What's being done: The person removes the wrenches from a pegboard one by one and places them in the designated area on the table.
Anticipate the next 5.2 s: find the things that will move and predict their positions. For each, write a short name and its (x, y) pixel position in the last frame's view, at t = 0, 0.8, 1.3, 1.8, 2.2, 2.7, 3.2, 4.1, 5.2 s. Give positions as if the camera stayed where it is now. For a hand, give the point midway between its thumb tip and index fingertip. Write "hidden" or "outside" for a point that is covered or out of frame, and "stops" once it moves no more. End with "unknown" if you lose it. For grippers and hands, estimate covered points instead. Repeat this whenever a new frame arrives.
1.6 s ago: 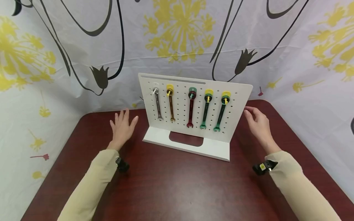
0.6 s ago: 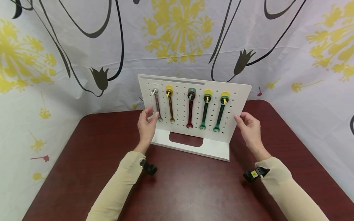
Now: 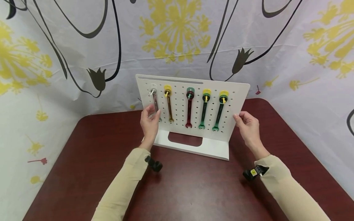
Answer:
silver wrench: (156, 106) (157, 105) (157, 106) (157, 108) (157, 110) (156, 112) (154, 114) (154, 117) (143, 119)
left hand: (160, 108) (160, 107) (159, 108) (160, 109) (159, 109) (158, 112) (157, 115) (155, 117) (144, 117)

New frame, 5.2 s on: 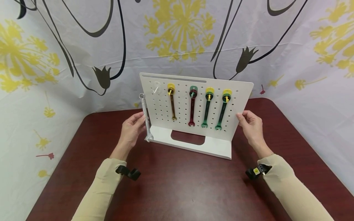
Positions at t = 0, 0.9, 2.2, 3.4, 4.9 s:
silver wrench: (146, 117) (132, 130) (126, 139) stops
left hand: (148, 115) (134, 128) (128, 136) stops

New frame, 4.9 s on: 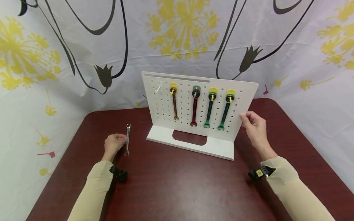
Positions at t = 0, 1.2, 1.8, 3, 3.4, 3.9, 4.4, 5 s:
left hand: (129, 138) (158, 118) (172, 110) (178, 109) (179, 110) (180, 111) stops

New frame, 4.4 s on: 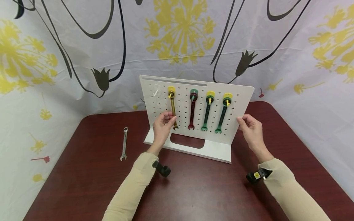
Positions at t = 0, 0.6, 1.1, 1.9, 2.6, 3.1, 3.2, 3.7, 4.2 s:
gold wrench: (174, 111) (173, 112) (174, 113) (171, 116) (170, 117) stops
left hand: (177, 116) (177, 117) (178, 118) (175, 122) (173, 123) (172, 124) stops

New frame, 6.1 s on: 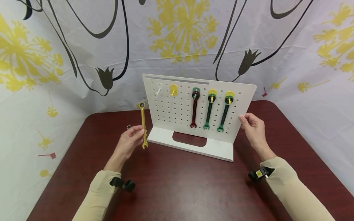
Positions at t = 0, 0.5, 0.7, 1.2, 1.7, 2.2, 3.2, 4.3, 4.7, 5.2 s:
gold wrench: (144, 125) (131, 129) (126, 132) (121, 136) (120, 140) stops
left hand: (146, 130) (134, 133) (129, 135) (124, 138) (122, 141) (121, 142) (122, 143) (122, 145) (121, 145) (120, 138)

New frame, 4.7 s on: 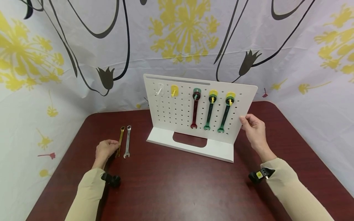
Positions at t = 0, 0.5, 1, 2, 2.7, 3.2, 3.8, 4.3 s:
left hand: (121, 145) (120, 138) (135, 129) (165, 125) (183, 122) (191, 120) (196, 117) (197, 116)

